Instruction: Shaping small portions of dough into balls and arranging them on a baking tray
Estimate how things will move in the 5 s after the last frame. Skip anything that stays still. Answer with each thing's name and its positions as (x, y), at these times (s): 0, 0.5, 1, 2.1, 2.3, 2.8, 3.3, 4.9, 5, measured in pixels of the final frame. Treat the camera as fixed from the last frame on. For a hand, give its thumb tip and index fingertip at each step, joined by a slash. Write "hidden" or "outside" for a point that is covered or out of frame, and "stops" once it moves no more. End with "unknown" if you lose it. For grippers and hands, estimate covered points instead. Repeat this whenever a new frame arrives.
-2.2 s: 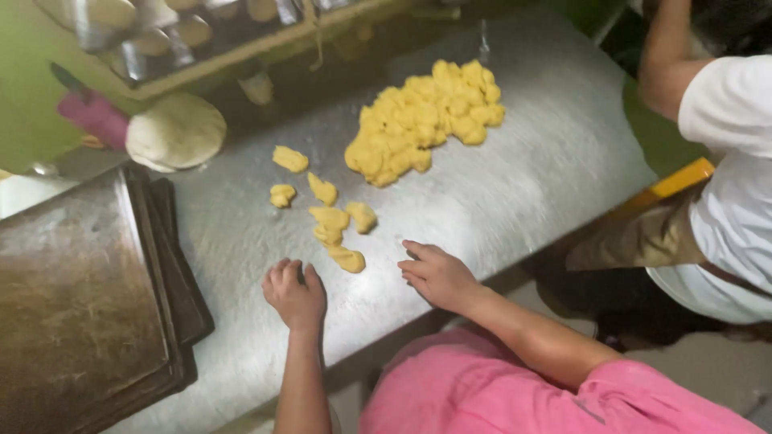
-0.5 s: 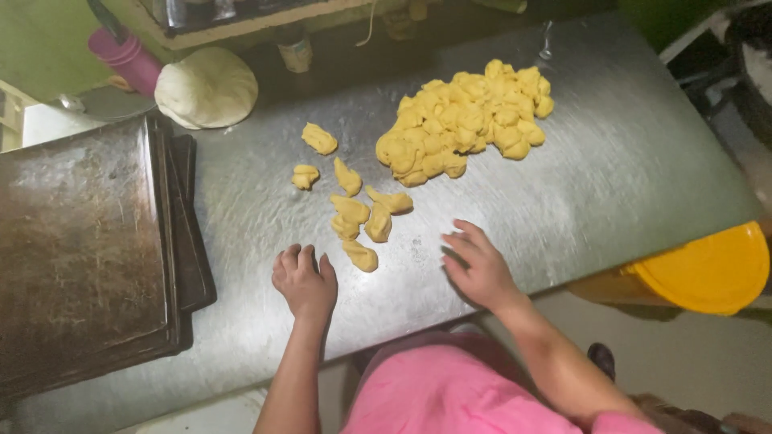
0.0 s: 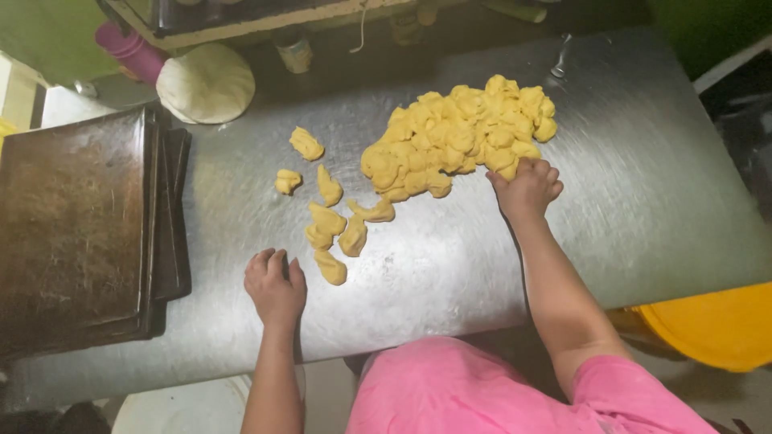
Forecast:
small yellow dough lump: (511, 166) (571, 236) (388, 238) stops
folded yellow dough piece: hidden (510, 172) (510, 172) (409, 217) stops
ridged yellow dough piece: hidden hidden hidden (544, 128) (544, 114) (538, 124) (619, 257) (335, 112) (335, 112)
right hand: (491, 177)/(518, 167) (571, 238)/(557, 236) (393, 296)/(398, 273) (438, 255)/(426, 234) (546, 115)/(552, 121) (544, 133)/(564, 101) (690, 247)/(681, 225) (349, 250)/(343, 237) (362, 255)/(360, 248)

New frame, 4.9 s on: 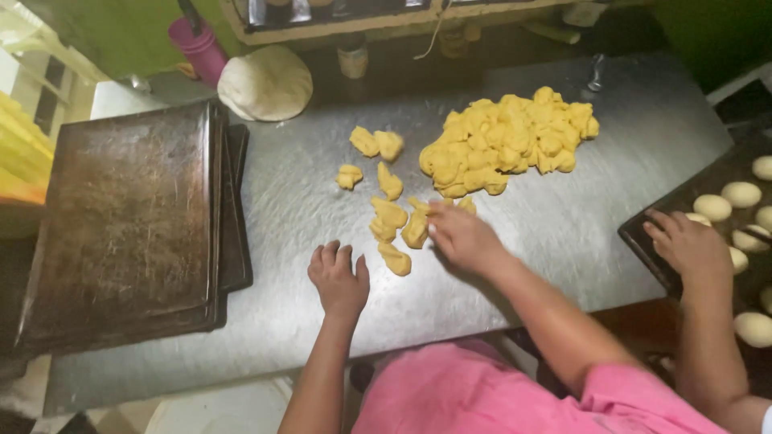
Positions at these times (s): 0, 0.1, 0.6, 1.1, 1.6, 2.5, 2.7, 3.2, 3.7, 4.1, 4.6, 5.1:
yellow dough ball: hidden hidden hidden (561, 85) (632, 61) (430, 284) (466, 295) (490, 342) hidden hidden hidden hidden
yellow dough ball: hidden hidden hidden hidden hidden hidden (445, 304) (346, 283) hidden hidden hidden hidden
left hand: (361, 261)/(349, 252) (362, 262)/(351, 253) (372, 252)/(360, 240) (375, 248)/(363, 239) (367, 256)/(354, 244) (452, 301)/(433, 272) (460, 307)/(451, 290) (359, 281)/(349, 274) (350, 304)/(328, 295) (350, 325)/(337, 321) (356, 320)/(341, 318) (350, 320)/(337, 326)
right hand: (435, 240)/(428, 227) (446, 245)/(441, 239) (578, 80)/(580, 73) (568, 91)/(556, 87) (657, 67)/(653, 55) (444, 272)/(435, 254) (458, 298)/(445, 278) (478, 348)/(492, 337) (536, 276)/(542, 267) (533, 291)/(538, 292) (531, 279)/(537, 285) (528, 281)/(534, 284)

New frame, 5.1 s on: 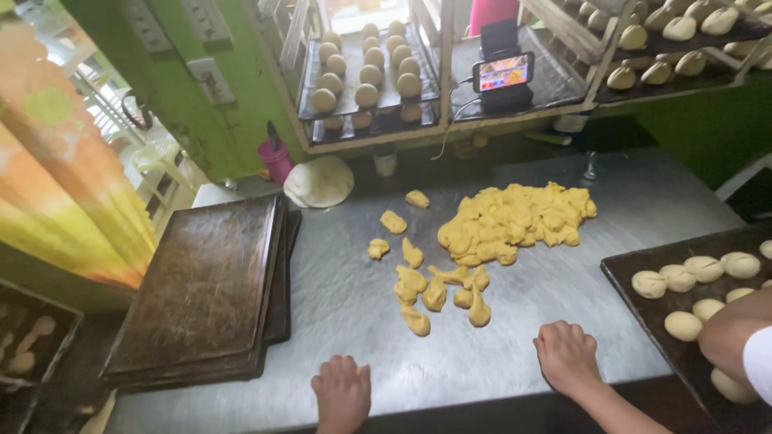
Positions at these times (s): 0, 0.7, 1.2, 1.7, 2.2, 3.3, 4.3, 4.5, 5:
left hand: (368, 368)/(356, 373) (373, 332)/(359, 327) (369, 320)/(363, 327) (371, 331)/(364, 340) (356, 332)/(354, 338) (359, 351)/(350, 366) (364, 363)/(354, 374) (355, 338)/(348, 349) (363, 332)/(351, 343)
right hand: (535, 339)/(543, 344) (528, 307)/(533, 310) (521, 292)/(526, 301) (504, 302)/(509, 307) (510, 302)/(523, 312) (530, 314)/(542, 333) (550, 326)/(562, 336) (534, 299)/(545, 307) (533, 293)/(543, 310)

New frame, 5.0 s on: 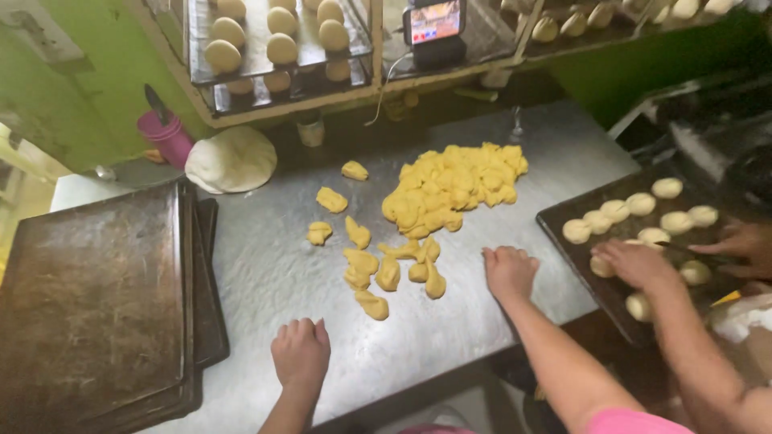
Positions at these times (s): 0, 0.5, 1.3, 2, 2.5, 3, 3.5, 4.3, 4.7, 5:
yellow dough portion: (434, 283) (434, 283) (434, 283) (434, 283) (434, 283) (475, 288) hidden hidden hidden hidden
yellow dough portion: (373, 305) (373, 305) (373, 305) (373, 305) (373, 305) (335, 333) hidden hidden hidden hidden
yellow dough ball: hidden hidden hidden (498, 276) (414, 336) stops
left hand: (323, 321)/(311, 336) (315, 326)/(308, 341) (329, 326)/(326, 333) (335, 335)/(330, 333) (408, 354)/(398, 324) (361, 347)/(347, 328) (329, 330)/(314, 333) (310, 383)/(303, 388) (317, 358)/(311, 354) (309, 325)/(301, 337)
right hand: (488, 251)/(497, 265) (496, 253)/(508, 268) (498, 277)/(511, 282) (481, 274)/(493, 259) (414, 345)/(413, 312) (474, 298)/(476, 287) (454, 292)/(463, 282) (476, 315)/(481, 312) (457, 291)/(464, 291) (462, 279)/(466, 279)

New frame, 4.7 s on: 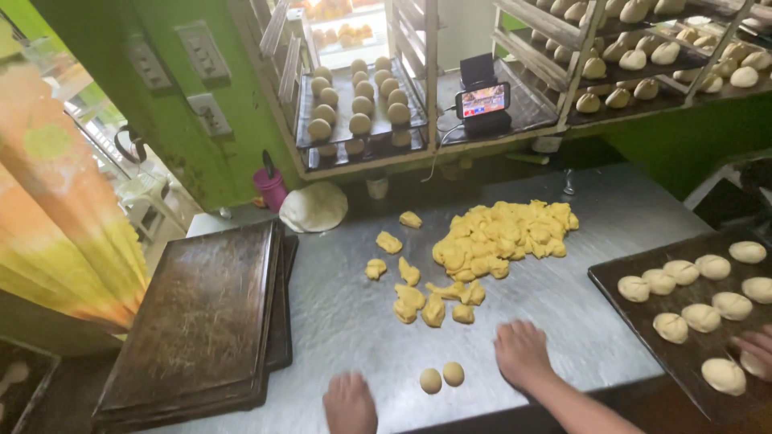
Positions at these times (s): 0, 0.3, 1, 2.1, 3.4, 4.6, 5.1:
yellow dough ball: (454, 374) (454, 374) (454, 374) (454, 374) (454, 374) (421, 387) (168, 362)
yellow dough ball: (431, 381) (431, 381) (431, 381) (431, 381) (431, 381) hidden (131, 377)
left hand: (362, 381)/(357, 376) (358, 350)/(350, 360) (367, 371)/(360, 380) (349, 374)/(351, 383) (368, 360)/(362, 355) (407, 391)/(408, 369) (138, 379)/(127, 362)
right hand: (498, 336)/(506, 338) (504, 326)/(510, 327) (491, 344)/(496, 344) (505, 334)/(516, 352) (478, 341)/(492, 348) (423, 406)/(414, 372) (169, 372)/(174, 349)

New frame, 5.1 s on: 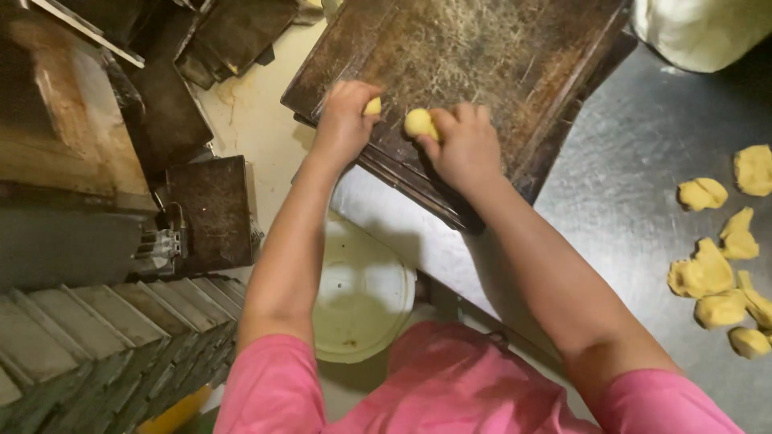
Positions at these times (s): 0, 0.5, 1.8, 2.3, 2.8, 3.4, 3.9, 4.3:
yellow dough portion: hidden (440, 134) (442, 151) stops
yellow dough ball: (420, 123) (463, 149) (472, 162) stops
oval yellow dough piece: (720, 310) (720, 310) outside outside hidden hidden hidden hidden
left hand: (384, 120)/(383, 91) (436, 138)/(430, 129) (715, 306)/(725, 300) (637, 309)/(622, 298) (614, 299)/(599, 297) (619, 305)/(601, 301) (616, 310)/(594, 306) (621, 313)/(598, 306)
right hand: (421, 143)/(436, 115) (456, 169)/(471, 126) outside outside outside outside outside outside

